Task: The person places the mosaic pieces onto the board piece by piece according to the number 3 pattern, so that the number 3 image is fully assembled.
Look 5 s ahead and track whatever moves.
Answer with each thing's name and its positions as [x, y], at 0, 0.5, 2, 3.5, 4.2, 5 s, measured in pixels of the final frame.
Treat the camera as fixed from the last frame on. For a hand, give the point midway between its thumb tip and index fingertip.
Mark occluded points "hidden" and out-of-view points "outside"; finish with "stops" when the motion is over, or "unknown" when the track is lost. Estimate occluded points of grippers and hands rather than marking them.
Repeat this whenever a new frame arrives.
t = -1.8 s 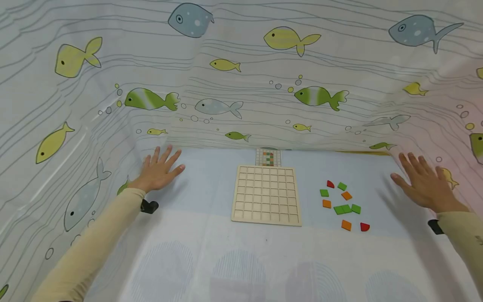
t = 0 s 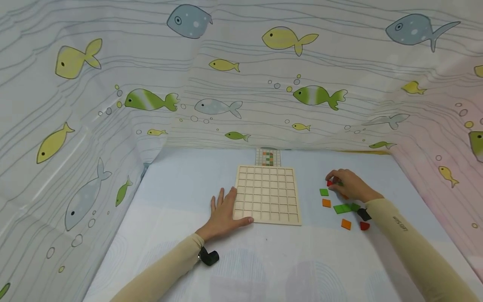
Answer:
red quarter-circle tile: [330, 183] [331, 181] [318, 179] [316, 180] [314, 175] [299, 171]
right hand: [325, 185] [325, 185] [318, 182] [314, 179] [309, 173] [294, 171]

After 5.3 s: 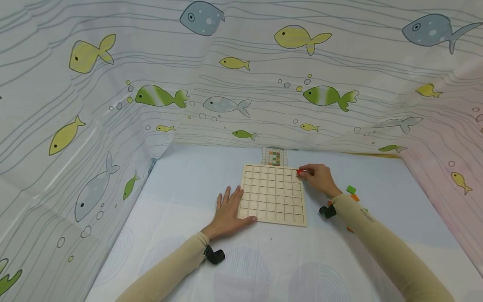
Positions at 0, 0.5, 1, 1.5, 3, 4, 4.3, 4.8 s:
red quarter-circle tile: [300, 171] [295, 172] [292, 174] [289, 175] [282, 178] stops
right hand: [296, 171] [290, 172] [287, 175] [284, 177] [277, 179] stops

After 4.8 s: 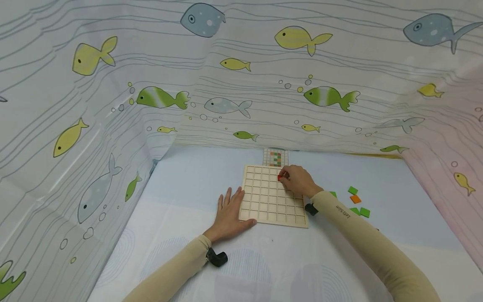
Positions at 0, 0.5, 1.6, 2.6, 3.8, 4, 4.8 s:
right hand: [275, 179] [276, 179] [319, 179] [339, 194] [331, 198] stops

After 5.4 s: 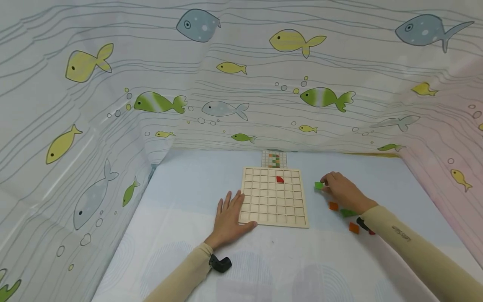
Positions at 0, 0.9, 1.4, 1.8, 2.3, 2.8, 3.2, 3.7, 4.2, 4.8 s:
green square tile: [319, 185] [295, 176] [286, 174] [278, 174] [275, 177] stops
right hand: [319, 187] [295, 178] [285, 176] [277, 175] [273, 177] stops

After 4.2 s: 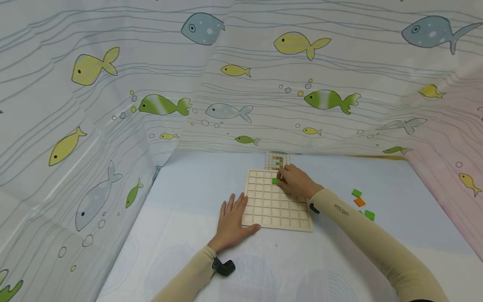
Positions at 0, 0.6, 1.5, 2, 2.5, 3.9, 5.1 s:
right hand: [274, 183] [276, 181] [318, 184] [339, 193] [338, 204] [336, 211] [337, 207]

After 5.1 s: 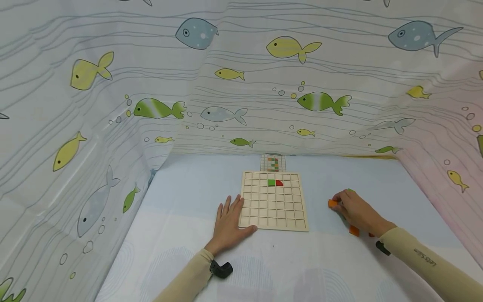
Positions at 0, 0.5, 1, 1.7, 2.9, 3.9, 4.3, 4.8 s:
orange square tile: [333, 204] [329, 201] [315, 190] [293, 182] [270, 178] [263, 182] stops
right hand: [332, 207] [327, 202] [313, 192] [290, 184] [266, 179] [260, 183] stops

